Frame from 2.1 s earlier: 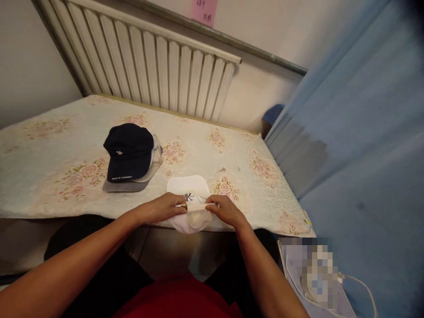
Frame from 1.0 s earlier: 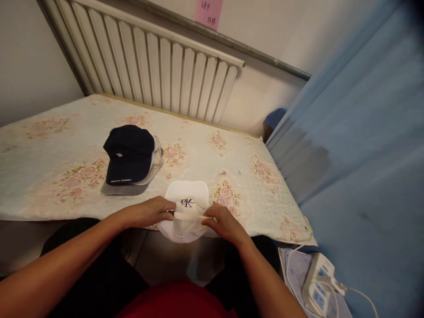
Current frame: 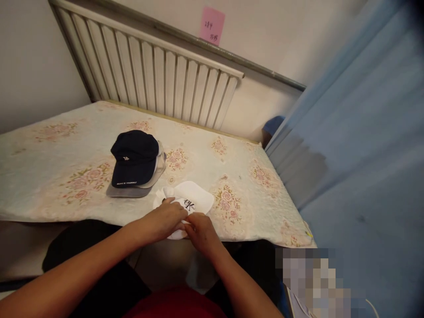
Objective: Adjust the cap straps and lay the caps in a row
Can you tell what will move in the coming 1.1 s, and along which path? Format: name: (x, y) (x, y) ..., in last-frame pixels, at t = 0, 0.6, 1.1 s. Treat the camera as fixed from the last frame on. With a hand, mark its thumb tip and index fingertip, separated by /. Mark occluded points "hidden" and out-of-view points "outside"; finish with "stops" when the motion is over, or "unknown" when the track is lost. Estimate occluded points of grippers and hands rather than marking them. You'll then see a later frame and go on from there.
white baseball cap with black logo: (185, 204) (184, 208) (182, 190)
left hand: (186, 225)/(183, 225) (174, 212)/(172, 216) (161, 189)/(164, 186)
right hand: (183, 225)/(185, 229) (190, 227)/(191, 228) (199, 207)/(199, 212)

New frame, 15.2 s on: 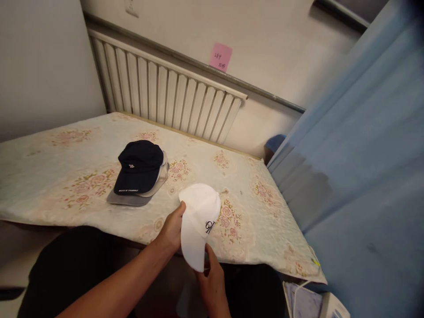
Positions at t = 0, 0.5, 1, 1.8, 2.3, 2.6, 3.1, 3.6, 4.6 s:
white baseball cap with black logo: (198, 222) (203, 221) (201, 223) (200, 229) (199, 230) (200, 230) (207, 234) (204, 236) (204, 238)
left hand: (188, 203)/(202, 206) (196, 202)/(202, 200) (200, 210)/(207, 206) (189, 209)/(191, 203) (186, 203)/(190, 197) (185, 203)/(189, 198) (189, 210)/(191, 201) (204, 250)/(211, 243) (184, 221)/(186, 214)
right hand: (198, 263)/(203, 243) (201, 262)/(202, 243) (206, 259)/(200, 250) (210, 263)/(206, 262) (210, 263)/(205, 265) unknown

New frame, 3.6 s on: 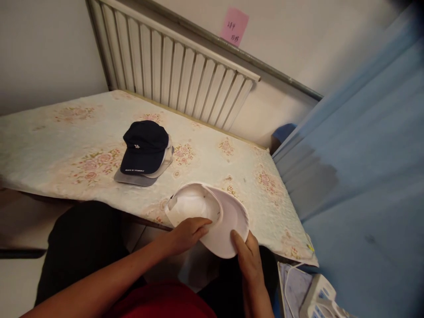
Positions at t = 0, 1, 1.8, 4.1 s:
white baseball cap with black logo: (208, 216) (208, 218) (195, 190) (194, 197)
left hand: (207, 229)/(214, 223) (189, 202)/(190, 196) (183, 182)/(191, 182) (170, 173)/(179, 171)
right hand: (234, 230)/(228, 224) (234, 228)/(228, 227) (216, 218)/(207, 202) (211, 218)/(212, 210)

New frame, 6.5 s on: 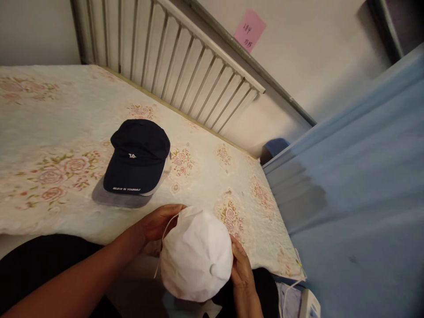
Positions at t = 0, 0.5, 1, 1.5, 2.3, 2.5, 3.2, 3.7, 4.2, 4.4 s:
white baseball cap with black logo: (197, 254) (198, 239) (210, 213) (233, 186) (198, 197) (200, 203) (198, 213) (197, 215) (195, 217) (195, 218)
left hand: (186, 209)/(191, 212) (180, 198)/(191, 204) (177, 194)/(188, 198) (181, 197)/(188, 200) (183, 201)/(188, 192) (183, 203)/(190, 194) (184, 204)/(192, 197) (185, 204)/(192, 197) (185, 203)/(193, 200) (185, 204)/(193, 201)
right hand: (233, 245)/(229, 236) (232, 242)/(228, 233) (237, 231)/(235, 222) (246, 209)/(248, 205) (211, 231)/(214, 217) (216, 229)/(216, 214) (217, 222)/(215, 211) (218, 220)/(215, 212) (216, 225)/(213, 212) (216, 225)/(213, 212)

